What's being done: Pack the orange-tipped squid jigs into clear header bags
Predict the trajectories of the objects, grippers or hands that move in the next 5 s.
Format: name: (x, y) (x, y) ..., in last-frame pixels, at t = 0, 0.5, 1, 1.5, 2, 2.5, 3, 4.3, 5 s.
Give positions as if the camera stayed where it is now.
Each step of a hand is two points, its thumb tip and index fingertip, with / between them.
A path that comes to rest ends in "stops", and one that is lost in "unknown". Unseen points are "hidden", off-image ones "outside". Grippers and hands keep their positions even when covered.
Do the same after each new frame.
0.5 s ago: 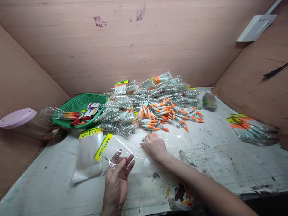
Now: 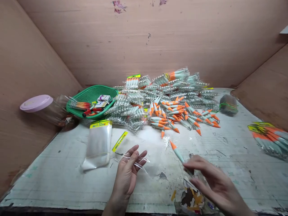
clear bag with yellow header: (133, 154) (146, 159) (146, 159) (149, 160) (152, 165) (153, 163) (155, 166) (153, 156) (155, 148)
orange-tipped squid jig: (178, 154) (157, 167) (155, 166) (152, 160) (144, 160) (148, 169) (150, 166) (152, 163) (150, 145)
orange-tipped squid jig: hidden hidden hidden hidden hidden (194, 121) (202, 124) (205, 149) (165, 165)
left hand: (140, 151)/(137, 147) (154, 160)/(154, 151) (145, 152)/(154, 148) (152, 156)/(157, 151) (143, 154)/(150, 146) (148, 158)/(151, 143) (145, 155)/(154, 145) (151, 152)/(153, 145) (151, 137)/(155, 133)
right hand: (191, 178)/(184, 168) (175, 187)/(160, 180) (180, 189)/(164, 179) (171, 189)/(156, 175) (192, 163)/(186, 157) (194, 122)/(196, 123) (204, 126)/(205, 131) (191, 144)/(194, 147) (178, 181)/(173, 182)

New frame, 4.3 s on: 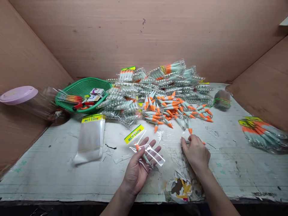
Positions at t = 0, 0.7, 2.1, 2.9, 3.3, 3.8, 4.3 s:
clear bag with yellow header: (145, 150) (147, 142) (148, 147) (146, 142) (145, 147) (145, 145) (149, 145)
orange-tipped squid jig: (144, 156) (142, 139) (145, 141) (145, 144) stops
orange-tipped squid jig: (196, 143) (155, 158) (151, 147) (149, 141) (147, 143) (147, 142) (149, 144)
orange-tipped squid jig: hidden hidden hidden hidden hidden (203, 115) (206, 130)
left hand: (144, 146)/(146, 139) (144, 131)/(148, 127) (153, 142)/(153, 135) (151, 141)/(153, 133) (146, 138)/(151, 132) (147, 138)/(148, 132) (150, 141)/(148, 133)
right hand: (183, 138)/(187, 141) (167, 173)/(162, 174) (168, 156)/(163, 157) (161, 154)/(155, 145) (199, 122)/(199, 124) (206, 109)/(205, 112) (205, 123)/(207, 125)

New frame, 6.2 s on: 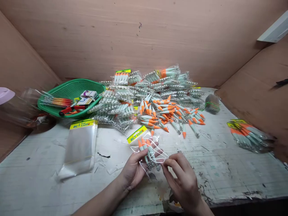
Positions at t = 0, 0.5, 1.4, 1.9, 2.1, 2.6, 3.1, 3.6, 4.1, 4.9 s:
orange-tipped squid jig: (144, 152) (142, 155) (143, 155) (141, 156) (140, 153) (141, 154) (142, 155) (143, 158) (144, 157) (144, 155)
orange-tipped squid jig: (193, 128) (193, 128) (193, 128) (194, 130) (191, 138) (200, 143) (155, 154) (153, 151) stops
left hand: (149, 149)/(148, 138) (149, 148)/(147, 139) (148, 146)/(148, 140) (148, 147)/(147, 140) (147, 146)/(144, 137) (147, 146)/(145, 139) (148, 147)/(148, 139) (150, 149)/(152, 144) stops
right hand: (167, 164)/(164, 168) (165, 163)/(165, 167) (165, 166)/(160, 158) (200, 136)/(195, 134) (198, 147)/(195, 143) (219, 158)/(211, 154) (169, 171)/(161, 164) (182, 156)/(183, 155) (187, 134)/(191, 136) (197, 142)/(197, 138)

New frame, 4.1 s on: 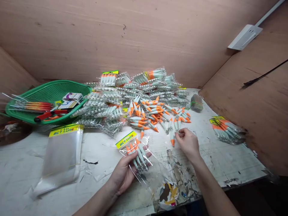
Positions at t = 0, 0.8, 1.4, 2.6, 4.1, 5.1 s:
orange-tipped squid jig: (133, 159) (133, 157) (133, 158) (127, 163) hidden hidden
orange-tipped squid jig: (137, 156) (136, 155) (136, 155) (131, 161) hidden hidden
orange-tipped squid jig: (140, 154) (139, 153) (139, 153) (134, 160) hidden hidden
orange-tipped squid jig: (143, 151) (142, 150) (142, 150) (136, 159) hidden hidden
orange-tipped squid jig: (182, 134) (177, 135) (151, 160) (140, 158) stops
left hand: (139, 151)/(139, 143) (139, 150)/(140, 143) (140, 151)/(142, 142) (132, 168)/(123, 147) (128, 178)/(138, 154) (127, 173)/(135, 150)
right hand: (175, 132)/(178, 134) (183, 139)/(183, 136) (162, 179)/(153, 170) (146, 176)/(145, 178) (138, 177)/(140, 170) (138, 172)/(141, 169)

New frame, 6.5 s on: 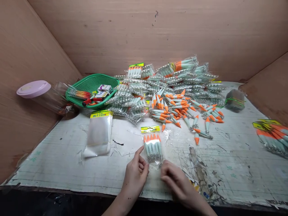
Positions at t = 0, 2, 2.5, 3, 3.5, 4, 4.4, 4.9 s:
clear bag with yellow header: (153, 147) outside (284, 127) (268, 118) stops
clear bag with yellow header: (99, 133) (99, 133) (98, 129) (96, 123) (157, 136) (153, 133) (153, 131) (153, 136)
orange-tipped squid jig: (203, 134) (203, 134) (203, 134) (203, 134) (203, 134) (202, 133) (211, 142) (198, 137)
right hand: (165, 172)/(166, 179) outside (270, 124)/(273, 120) (202, 141)/(199, 139) (169, 141)/(168, 147) (204, 130)/(204, 130) (206, 143)/(205, 141) (191, 143)/(193, 140)

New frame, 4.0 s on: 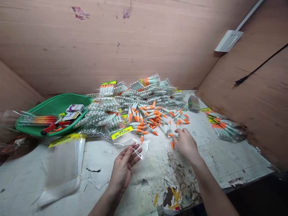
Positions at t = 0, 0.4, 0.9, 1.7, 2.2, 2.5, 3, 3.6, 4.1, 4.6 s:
clear bag with yellow header: (130, 149) (130, 147) (131, 152) (132, 152) (139, 150) (141, 157) (137, 159) (138, 155) (141, 161) (138, 159)
orange-tipped squid jig: (175, 137) (182, 143) (171, 141) (148, 172) (138, 152) (136, 151) (133, 156) (135, 156) (136, 157) (132, 160)
orange-tipped squid jig: (178, 127) (178, 127) (178, 127) (178, 127) (178, 127) (178, 127) (178, 129) (146, 165) (140, 154) (136, 157)
left hand: (133, 146)/(133, 144) (133, 147)/(136, 144) (130, 147)/(136, 143) (130, 147)/(137, 143) (138, 151)/(145, 146) (137, 153)/(140, 142) (133, 149)/(140, 143) (135, 149)/(141, 145) (137, 151)/(138, 142) (135, 150)/(140, 143)
right hand: (175, 134)/(175, 134) (179, 145)/(178, 143) (167, 149)/(168, 145) (158, 193)/(150, 192) (150, 173)/(141, 169) (170, 157)/(164, 151) (178, 136)/(178, 135) (157, 183)/(148, 182) (167, 155)/(166, 154) (177, 127)/(174, 127)

